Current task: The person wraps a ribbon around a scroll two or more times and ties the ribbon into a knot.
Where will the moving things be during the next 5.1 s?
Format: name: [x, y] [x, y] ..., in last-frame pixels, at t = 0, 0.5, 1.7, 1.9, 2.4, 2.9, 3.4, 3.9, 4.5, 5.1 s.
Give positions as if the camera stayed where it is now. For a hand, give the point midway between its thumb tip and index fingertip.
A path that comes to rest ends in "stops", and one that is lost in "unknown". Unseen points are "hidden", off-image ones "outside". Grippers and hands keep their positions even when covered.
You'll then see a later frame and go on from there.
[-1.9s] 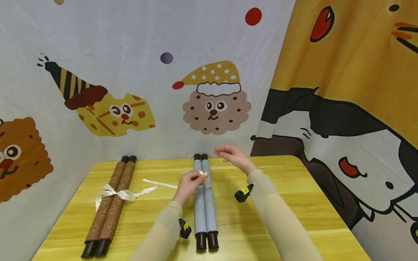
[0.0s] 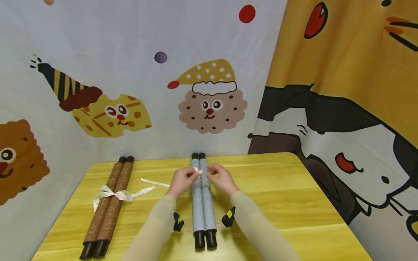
left hand: [200, 176] [197, 178] [199, 176] [200, 175] [199, 177] [200, 178] [199, 175] [196, 174] [191, 174] [192, 174]
right hand: [207, 172] [221, 158] [212, 184] [208, 188] [201, 186] [199, 182] [196, 179] [194, 177] [196, 183] [206, 180]

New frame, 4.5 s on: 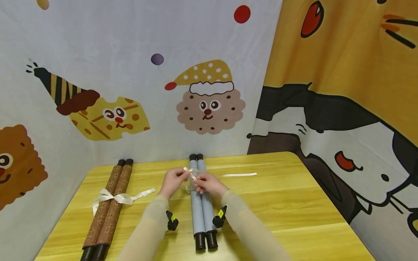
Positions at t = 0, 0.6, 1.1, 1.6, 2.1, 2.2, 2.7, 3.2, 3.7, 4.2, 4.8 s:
cream satin ribbon: [193, 175] [196, 175] [197, 177] [198, 176] [196, 177] [195, 178] [196, 176] [198, 174] [198, 176] [198, 178] [200, 182]
left hand: [190, 175] [191, 175] [195, 179] [189, 171] [195, 176] [195, 177] [195, 180] [193, 182] [195, 188] [194, 190] [186, 187]
right hand: [195, 184] [205, 182] [205, 178] [204, 176] [198, 179] [196, 181] [195, 191] [213, 174] [215, 173] [217, 181] [232, 177]

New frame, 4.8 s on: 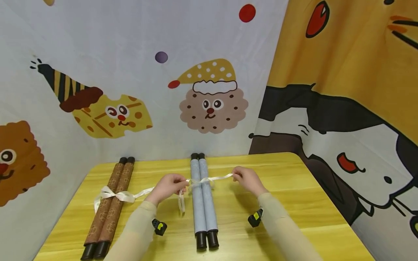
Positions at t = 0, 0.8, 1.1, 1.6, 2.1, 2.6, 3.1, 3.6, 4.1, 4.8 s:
cream satin ribbon: [202, 181] [202, 185] [206, 187] stops
left hand: [188, 186] [164, 184] [164, 185] [162, 188] [165, 180] [160, 190] [160, 193] [162, 193] [163, 193] [171, 188]
right hand: [234, 177] [253, 180] [257, 184] [258, 187] [259, 186] [259, 188] [256, 180] [255, 173] [255, 170] [256, 177]

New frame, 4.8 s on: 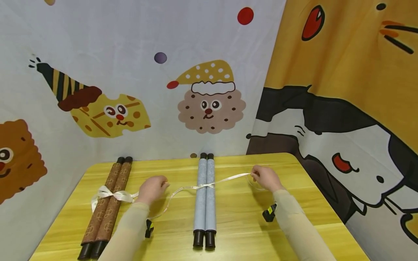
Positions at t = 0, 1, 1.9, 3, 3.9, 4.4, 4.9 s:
left hand: [169, 187] [189, 190] [205, 180] [212, 198] [212, 197] [210, 191] [210, 187]
right hand: [253, 176] [254, 179] [254, 180] [234, 149] [210, 159] [222, 174] [219, 181]

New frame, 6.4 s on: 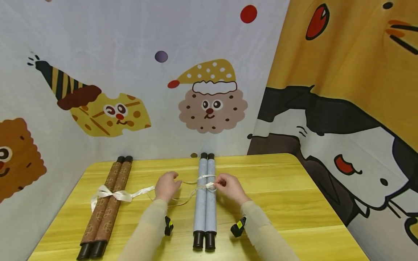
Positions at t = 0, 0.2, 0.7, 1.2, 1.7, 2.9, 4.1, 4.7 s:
left hand: [180, 179] [174, 183] [167, 191] [167, 183] [161, 178] [222, 212] [210, 193] [204, 179]
right hand: [216, 186] [216, 186] [216, 186] [215, 186] [216, 183] [212, 177] stops

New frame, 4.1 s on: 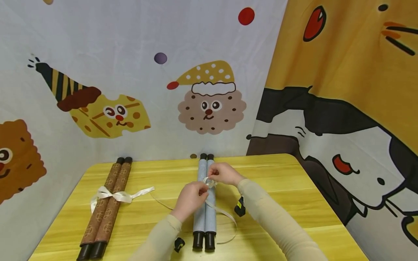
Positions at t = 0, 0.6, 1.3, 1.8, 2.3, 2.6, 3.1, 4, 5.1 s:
left hand: [209, 193] [203, 180] [203, 183] [202, 182] [199, 182] [194, 183] [188, 189] [186, 195] [211, 192]
right hand: [210, 178] [209, 179] [208, 180] [218, 195] [220, 213] [224, 211] [235, 188] [240, 188] [237, 186]

